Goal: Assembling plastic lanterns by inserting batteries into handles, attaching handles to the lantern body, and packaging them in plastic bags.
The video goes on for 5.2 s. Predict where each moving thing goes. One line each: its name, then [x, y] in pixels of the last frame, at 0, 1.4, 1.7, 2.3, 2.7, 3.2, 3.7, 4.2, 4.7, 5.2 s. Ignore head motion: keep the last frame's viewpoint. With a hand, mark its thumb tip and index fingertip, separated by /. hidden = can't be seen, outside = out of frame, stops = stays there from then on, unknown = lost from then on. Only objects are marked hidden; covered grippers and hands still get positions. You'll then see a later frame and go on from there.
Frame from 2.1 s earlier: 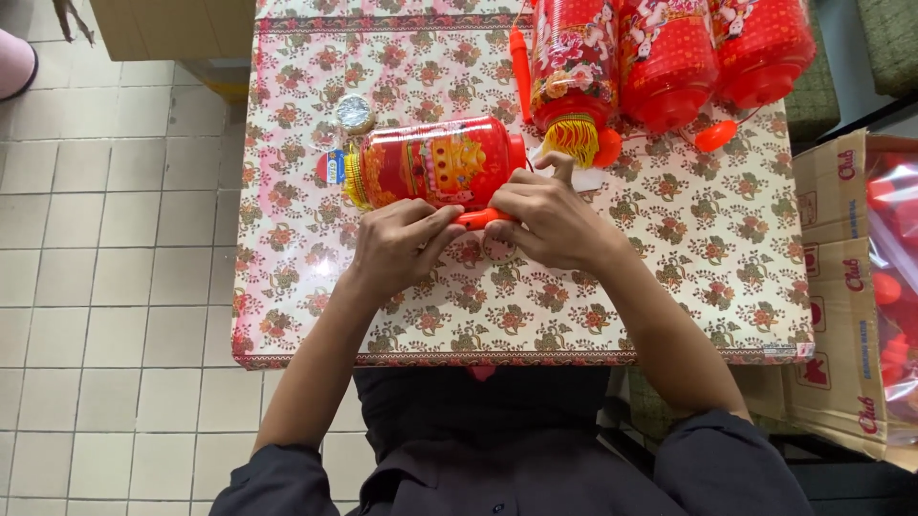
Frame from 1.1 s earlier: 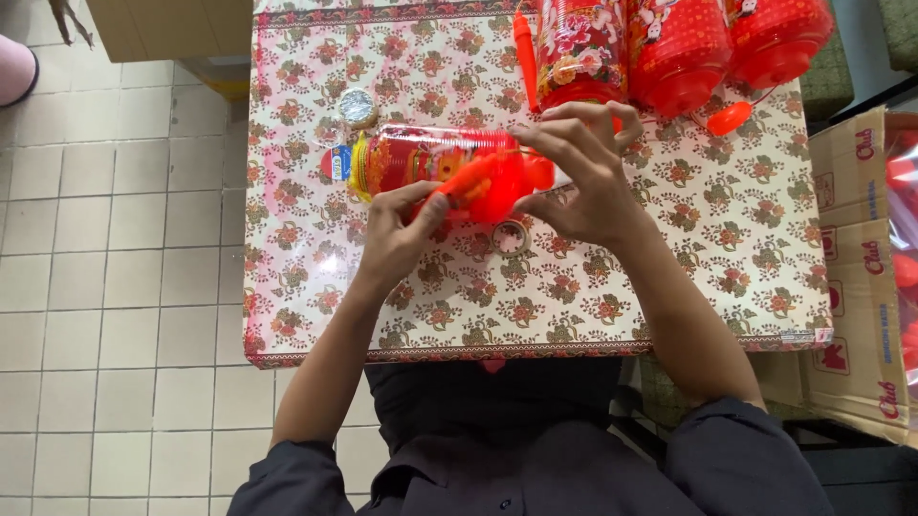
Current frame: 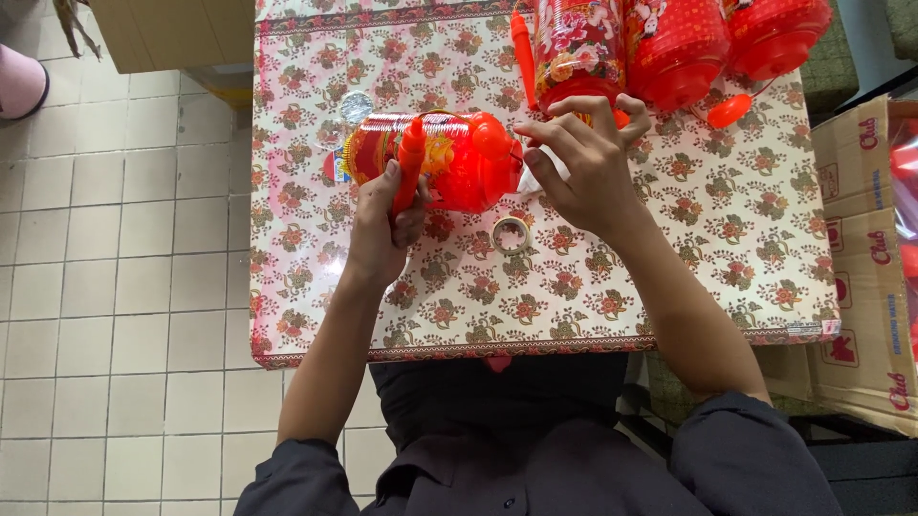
red plastic lantern with yellow tassel: [435, 162] [442, 144] [441, 137] [440, 143] [438, 146] [440, 144] [439, 135] stops
orange plastic lantern handle: [409, 169] [468, 193] [467, 193] [465, 200] [463, 195] [461, 199] [461, 193] [461, 194] [463, 191] [460, 181]
orange handle cap: [417, 129] [501, 193] [499, 192] [495, 195] [495, 191] [489, 197] [497, 190] [495, 191] [497, 187] [504, 177]
left hand: [394, 166]/[427, 200] [471, 202]/[459, 185] [471, 200]/[462, 185] [464, 209]/[462, 194] [457, 204]/[458, 187] [451, 210]/[454, 195] [453, 203]/[453, 187] [453, 201]/[452, 185] [460, 198]/[459, 183] [451, 193]/[451, 175]
right hand: [526, 148]/[522, 129] [493, 199]/[502, 185] [494, 199]/[501, 185] [486, 203]/[493, 186] [485, 200]/[489, 179] [479, 208]/[487, 181] [492, 198]/[497, 179] [488, 200]/[493, 178] [488, 197]/[492, 173] [489, 190]/[493, 167]

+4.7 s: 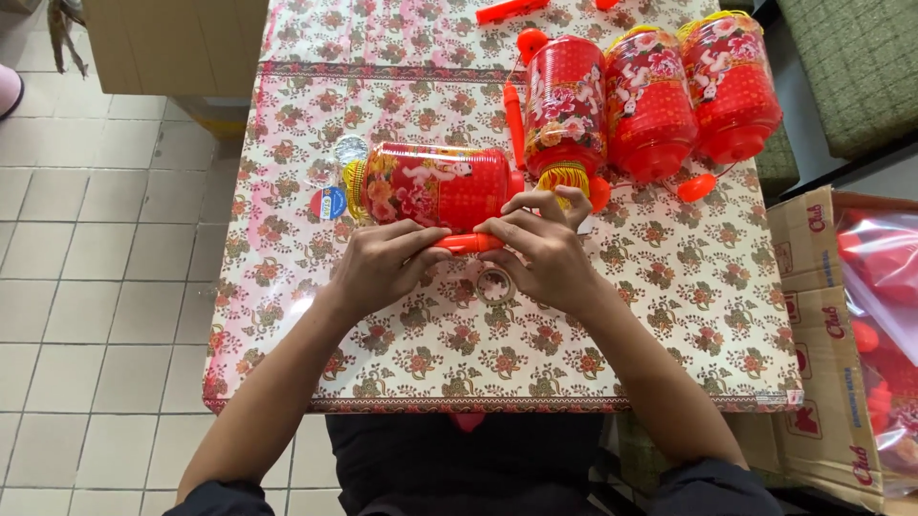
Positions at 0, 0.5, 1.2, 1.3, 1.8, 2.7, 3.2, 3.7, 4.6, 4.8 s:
orange plastic lantern handle: [453, 244] [451, 234] [456, 241] [457, 240] [454, 254] [463, 251] [460, 254] [458, 262] [446, 275] [458, 269]
orange handle cap: [488, 242] [495, 234] [489, 239] [490, 238] [487, 242] [483, 249] [482, 250] [483, 250] [478, 258] [488, 261]
left hand: [450, 250]/[450, 236] [441, 244]/[443, 227] [456, 254]/[453, 226] [455, 249]/[453, 226] [459, 261]/[459, 238] [465, 263]/[462, 241] [465, 262]/[465, 244] [454, 253]/[468, 274] [455, 251]/[463, 285] [464, 258]/[468, 282]
right hand: [478, 251]/[484, 229] [479, 244]/[485, 222] [473, 252]/[478, 220] [476, 249]/[480, 222] [470, 260]/[468, 238] [478, 255]/[479, 237] [480, 258]/[481, 235] [489, 260]/[478, 235] [476, 265]/[474, 250] [476, 268]/[478, 242]

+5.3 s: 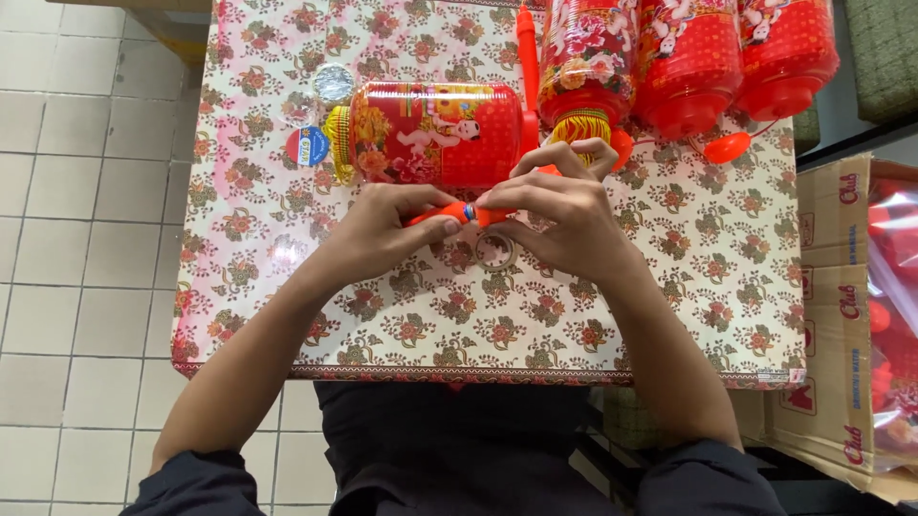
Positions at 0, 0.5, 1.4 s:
orange plastic lantern handle: [440, 216] [439, 211] [436, 194]
blue and white battery: [469, 212] [461, 210] [519, 219]
left hand: [460, 225]/[469, 214] [464, 230]/[465, 193] [462, 208]/[447, 176]
right hand: [487, 219]/[487, 203] [493, 211]/[499, 200] [537, 215]/[534, 205]

